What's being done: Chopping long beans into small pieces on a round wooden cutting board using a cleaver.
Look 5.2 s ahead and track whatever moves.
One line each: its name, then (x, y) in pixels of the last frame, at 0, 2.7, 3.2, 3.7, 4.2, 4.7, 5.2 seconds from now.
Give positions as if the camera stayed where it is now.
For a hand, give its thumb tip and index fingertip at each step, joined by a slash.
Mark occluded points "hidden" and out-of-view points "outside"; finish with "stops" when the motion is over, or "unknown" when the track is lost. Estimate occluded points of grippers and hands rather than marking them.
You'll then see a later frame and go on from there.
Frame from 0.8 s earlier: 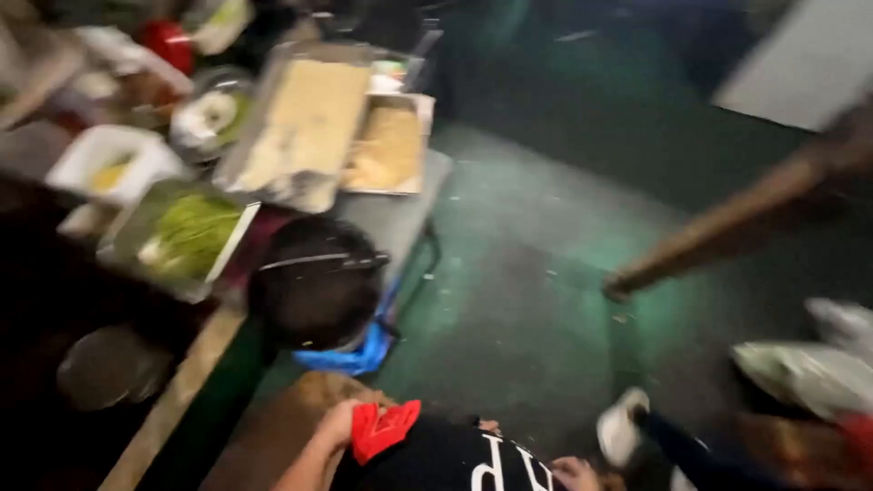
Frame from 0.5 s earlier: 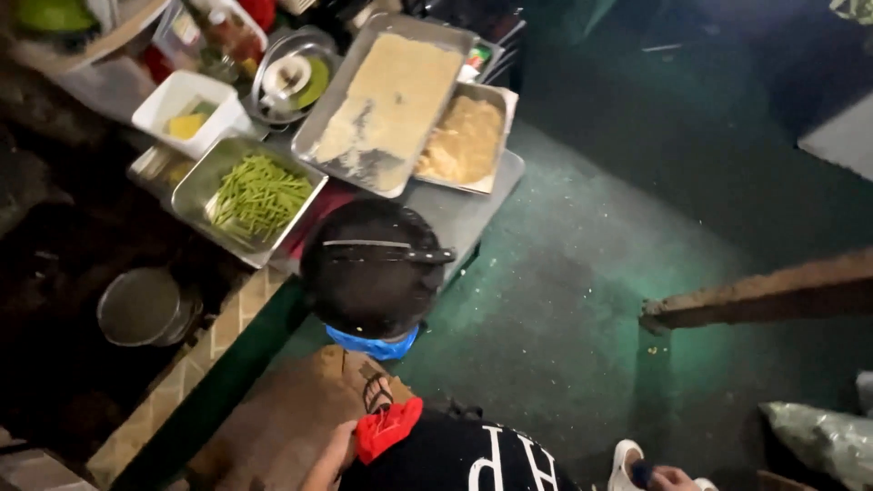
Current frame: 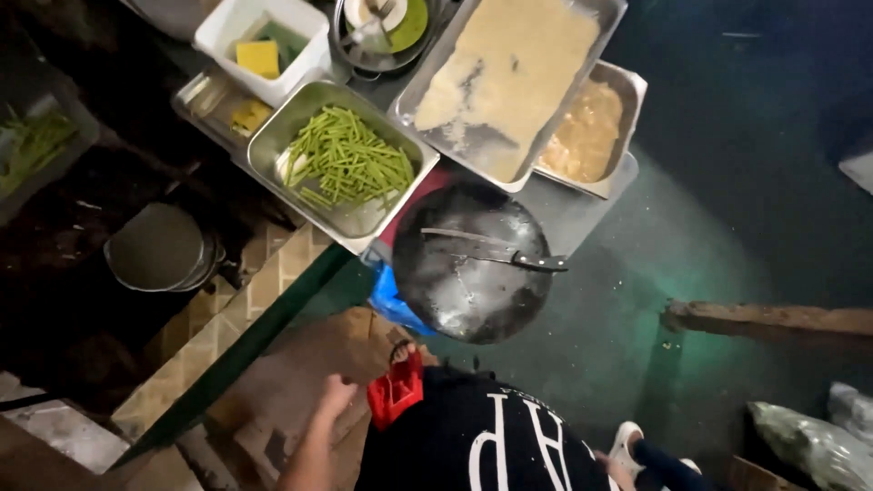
bunch of long green beans: hidden outside (52, 220) (71, 217) outside outside outside
left hand: (354, 384)/(354, 386) outside outside outside outside/(1, 122) outside outside

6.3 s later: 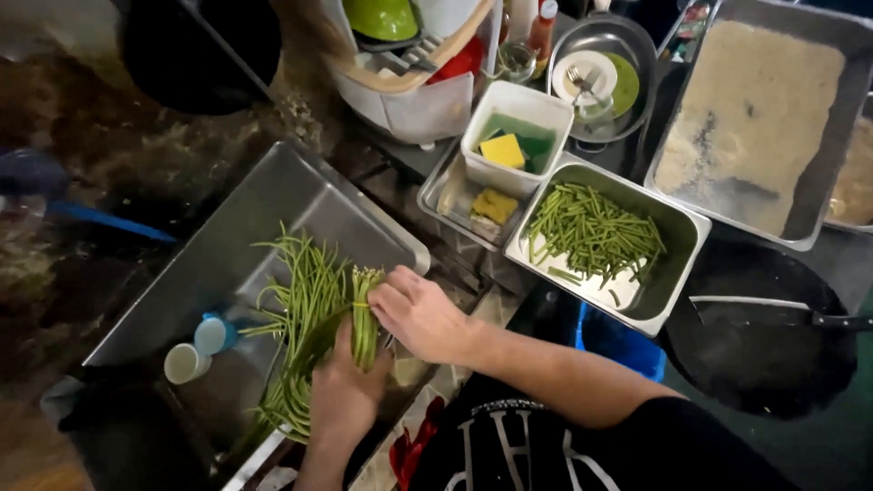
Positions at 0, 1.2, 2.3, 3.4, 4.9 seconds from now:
bunch of long green beans: (357, 348) (374, 389) (751, 427) (658, 375) (693, 326)
black-handled cleaver: (780, 314) (780, 314) (780, 314) (780, 314) (826, 354)
left hand: (386, 351)/(345, 315) (338, 373)/(342, 403) (787, 451)/(765, 424) (695, 391)/(688, 371) (717, 335)/(709, 315)
right hand: (374, 300)/(377, 305) (497, 418)/(501, 344) outside/(871, 396) (742, 360)/(756, 339) (866, 426)/outside

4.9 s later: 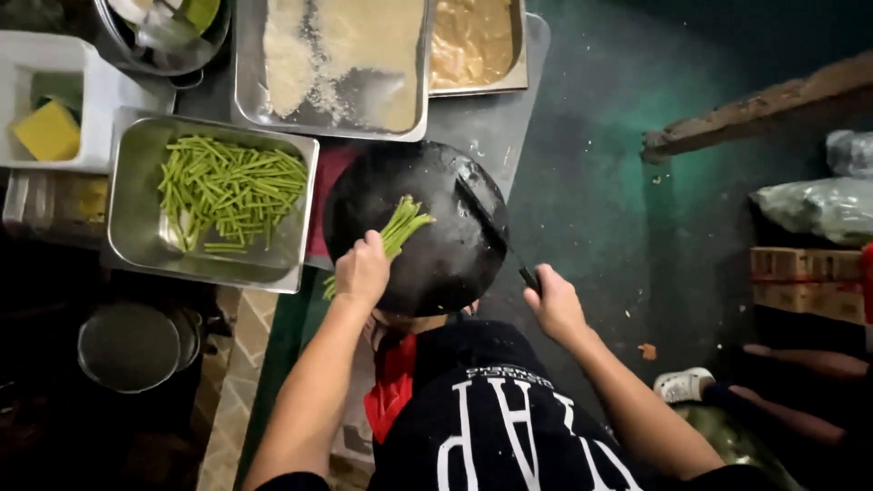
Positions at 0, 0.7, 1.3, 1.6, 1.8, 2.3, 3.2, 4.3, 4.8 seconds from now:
bunch of long green beans: (371, 255) (370, 291) (359, 264) (363, 254) (373, 255) (373, 260) (373, 251) (385, 250) (378, 253)
black-handled cleaver: (496, 233) (456, 200) (456, 200) (453, 192) (463, 200) (459, 238) (451, 249) (433, 227) (434, 231)
left hand: (387, 258)/(372, 242) (393, 291)/(391, 277) (394, 248)/(382, 218) (394, 244)/(400, 218) (414, 246)/(403, 221) (419, 246)/(408, 225) stops
right hand: (526, 292)/(534, 280) (388, 254)/(394, 249) (400, 244)/(400, 233) (471, 227)/(470, 198) (491, 251)/(491, 211) (491, 284)/(492, 257) (477, 299)/(493, 295) (458, 275)/(466, 258) (467, 286)/(472, 261)

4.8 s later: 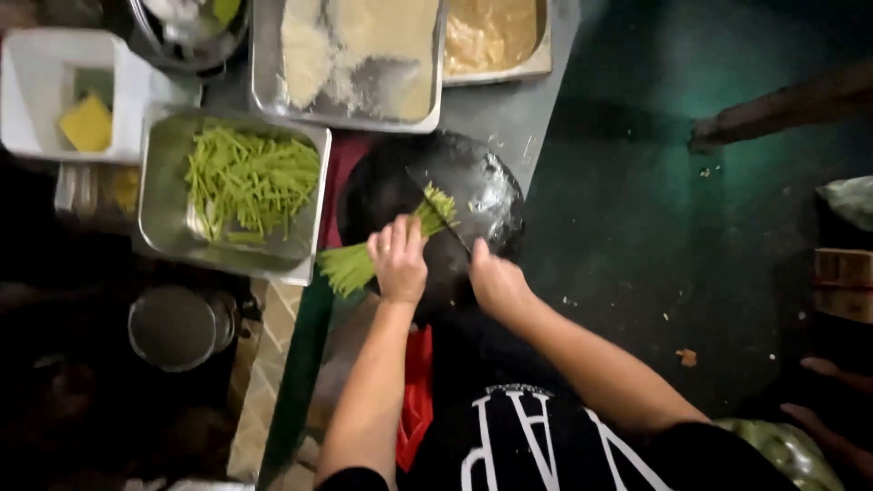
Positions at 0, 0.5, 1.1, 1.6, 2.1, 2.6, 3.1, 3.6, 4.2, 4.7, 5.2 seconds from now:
bunch of long green beans: (386, 243) (368, 254) (362, 250) (359, 248) (359, 248) stops
black-handled cleaver: (447, 221) (477, 197) (447, 165) (447, 165) (449, 158) (459, 240) (458, 253) (471, 245) (437, 158) (445, 160) (445, 160)
left hand: (428, 237)/(416, 219) (406, 240)/(395, 220) (396, 237)/(384, 223) stops
right hand: (480, 278)/(487, 253) (521, 238)/(524, 219) (430, 223)/(426, 212) (415, 228)/(423, 225) (489, 197)/(470, 163) (494, 294)/(498, 268) (487, 298)/(500, 290) (500, 290)/(513, 277) (472, 194)/(469, 169) (415, 222)/(422, 203) (431, 194)/(437, 197)

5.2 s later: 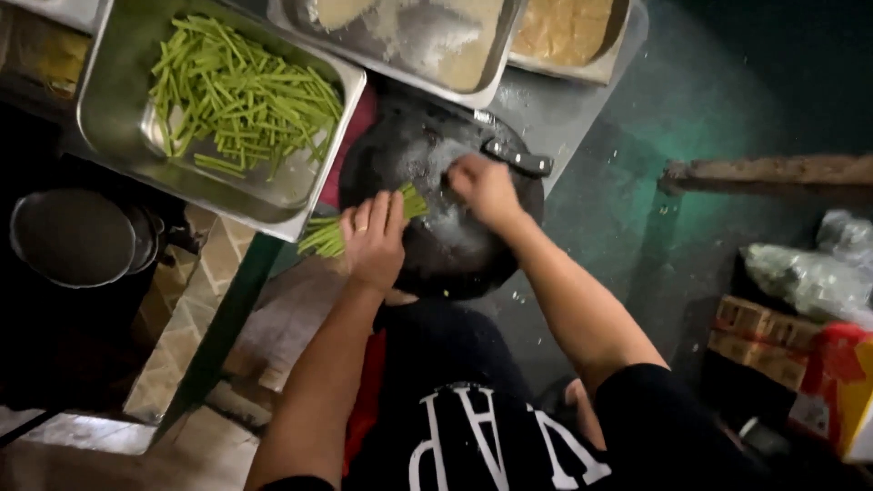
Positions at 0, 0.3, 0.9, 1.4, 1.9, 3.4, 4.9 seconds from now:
bunch of long green beans: (364, 222) (372, 221) (377, 235) (376, 229) stops
trimmed bean ends: (457, 181) (496, 256) (460, 199) (460, 199) hidden hidden hidden
left hand: (408, 214)/(396, 192) (415, 221)/(405, 193) (418, 234)/(408, 205) stops
right hand: (453, 172)/(457, 176) (488, 230)/(491, 250) (443, 344)/(439, 351) (486, 326)/(492, 323) (442, 208)/(445, 192) (444, 263)/(452, 249) (473, 264)/(482, 251)

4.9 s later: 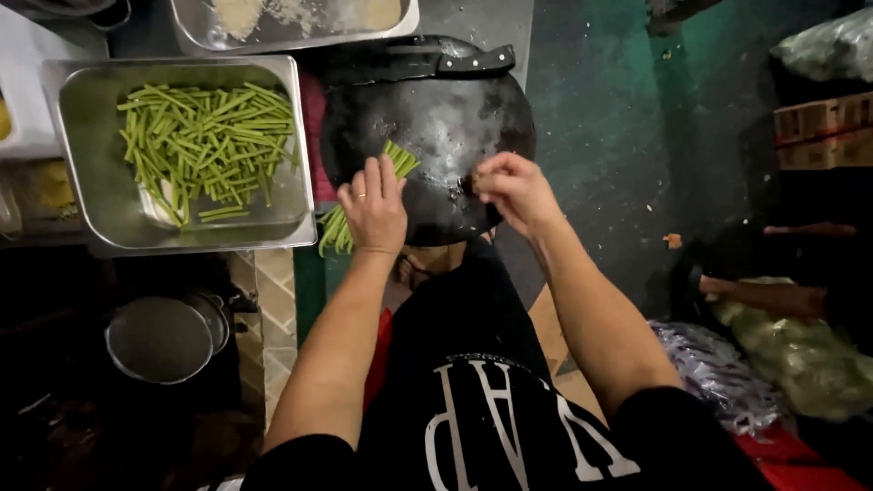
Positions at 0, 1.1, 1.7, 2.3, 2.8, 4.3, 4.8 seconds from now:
bunch of long green beans: (368, 198) (361, 198) (356, 208) (351, 206) (355, 206) (383, 199) (391, 192)
left hand: (405, 180)/(385, 159) (402, 179)/(380, 158) (391, 180)/(376, 163) (381, 183)/(371, 167) (388, 226)/(322, 203) (425, 186)/(400, 160) (418, 181)/(410, 172)
right hand: (479, 188)/(482, 172) (486, 219)/(491, 209) (446, 197)/(441, 170) (392, 194)/(368, 161) (389, 189)/(367, 163) (440, 158)/(417, 133) (481, 95)/(450, 66)

